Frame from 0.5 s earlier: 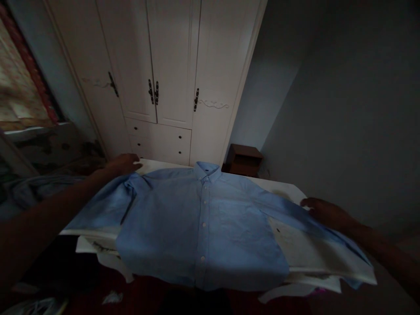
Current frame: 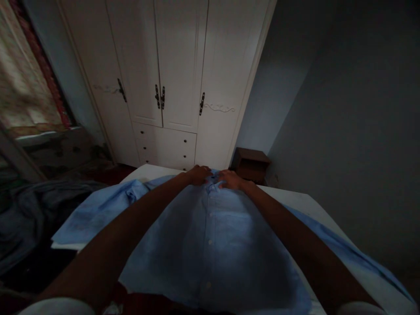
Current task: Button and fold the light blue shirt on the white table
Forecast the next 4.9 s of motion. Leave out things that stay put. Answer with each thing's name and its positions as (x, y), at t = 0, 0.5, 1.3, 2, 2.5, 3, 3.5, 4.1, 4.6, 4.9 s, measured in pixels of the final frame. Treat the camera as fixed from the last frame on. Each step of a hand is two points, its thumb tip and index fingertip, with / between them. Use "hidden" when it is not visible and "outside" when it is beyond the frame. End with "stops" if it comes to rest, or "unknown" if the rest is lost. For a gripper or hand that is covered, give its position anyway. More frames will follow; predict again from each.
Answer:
light blue button-up shirt: (210, 227) (212, 221) (213, 223) (212, 236) (213, 237) (214, 235) stops
left hand: (206, 182)/(211, 178) (205, 171)/(207, 171) (188, 169)/(186, 171) (164, 188)/(162, 185) (204, 190)/(210, 180) (205, 179)/(203, 178) (203, 174)/(203, 174) (212, 186)/(212, 174) (198, 174)/(197, 172) (178, 186)/(175, 185)
right hand: (220, 187)/(217, 182) (222, 174)/(222, 177) (236, 183)/(241, 176) (268, 207)/(271, 208) (223, 193)/(221, 184) (227, 183)/(227, 185) (228, 180)/(228, 182) (219, 184)/(220, 176) (232, 188)/(236, 180) (254, 199)/(258, 198)

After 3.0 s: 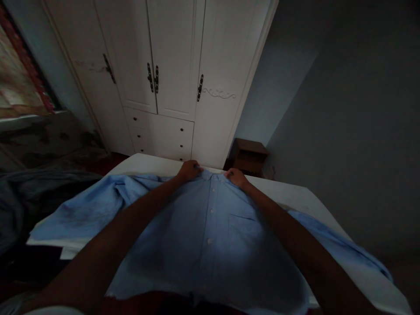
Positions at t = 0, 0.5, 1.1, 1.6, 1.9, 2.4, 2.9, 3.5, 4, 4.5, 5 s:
left hand: (202, 170)/(200, 169) (201, 165)/(201, 165) (210, 178)/(210, 165) (195, 165)/(194, 163) (174, 177)/(170, 177) (172, 164)/(172, 163) (187, 170)/(186, 170) (189, 174)/(187, 169) (182, 169)/(185, 166) (172, 176)/(171, 170) (162, 173)/(164, 172)
right hand: (226, 175)/(225, 177) (226, 172)/(227, 174) (218, 176)/(219, 167) (231, 180)/(235, 172) (253, 192)/(257, 190) (258, 185)/(255, 185) (245, 177)/(242, 179) (240, 175)/(243, 180) (237, 174)/(238, 180) (244, 174)/(244, 178) (245, 178)/(246, 182)

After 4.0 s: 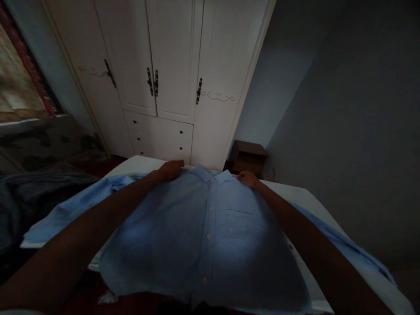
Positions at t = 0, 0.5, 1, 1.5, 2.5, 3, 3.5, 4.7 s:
left hand: (179, 171)/(183, 168) (169, 178)/(169, 172) (160, 174)/(161, 174) (159, 162)/(156, 167) (180, 176)/(178, 178) (181, 171)/(179, 170) (179, 170)/(177, 171) (150, 166)/(143, 167)
right hand: (235, 176)/(236, 181) (242, 175)/(242, 180) (243, 179)/(245, 183) (246, 177)/(250, 185) (243, 185)/(244, 186) (245, 188)/(243, 189) (247, 185)/(248, 189) (270, 193)/(275, 198)

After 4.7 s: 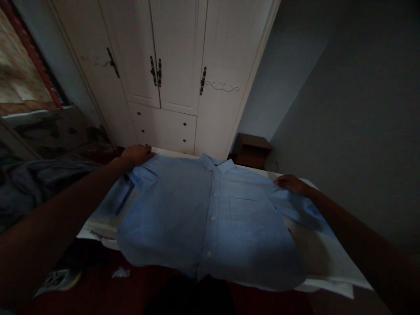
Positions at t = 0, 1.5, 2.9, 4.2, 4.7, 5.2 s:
light blue button-up shirt: (212, 214) (207, 217) (221, 202) (202, 221) (203, 215) (201, 212)
left hand: (156, 154)/(149, 156) (203, 179)/(192, 178) (225, 185)/(215, 176) (230, 198)/(228, 205) (187, 258)/(188, 248) unknown
right hand: (272, 183)/(276, 188) (316, 241)/(308, 222) outside (254, 199)/(253, 203) (272, 190)/(270, 185) (272, 202)/(270, 184)

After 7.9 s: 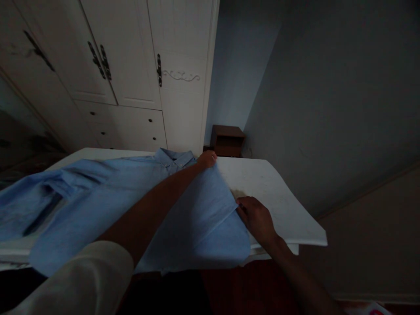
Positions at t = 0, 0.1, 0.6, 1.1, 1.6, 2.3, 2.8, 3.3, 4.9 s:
light blue button-up shirt: (172, 217) (172, 217) (167, 215) (166, 216) (158, 228) (152, 217) (153, 217) (158, 212) (173, 214)
right hand: (239, 206)/(234, 205) (240, 208)/(233, 207) (221, 203)/(222, 182) (218, 220)/(208, 206) (223, 211)/(216, 195) (234, 210)/(232, 202) (236, 208)/(234, 201) (215, 191)/(214, 179) (213, 164)/(217, 167)

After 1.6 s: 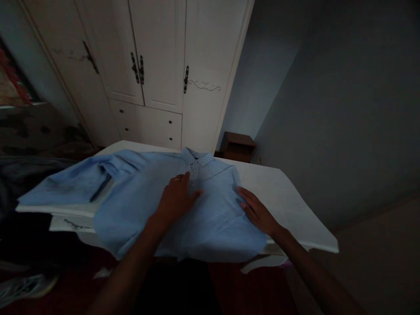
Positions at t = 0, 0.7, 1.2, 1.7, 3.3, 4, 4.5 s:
light blue button-up shirt: (187, 212) (180, 203) (180, 203) (183, 201) (189, 207) (194, 208) (184, 204)
left hand: (199, 190)/(189, 175) (152, 243)/(142, 236) (135, 260)/(140, 256) unknown
right hand: (242, 206)/(236, 191) (251, 207)/(249, 200) (253, 206)/(251, 200) (236, 188)/(234, 178) (230, 167)/(233, 170) (234, 163)/(235, 161) (183, 174)/(181, 170)

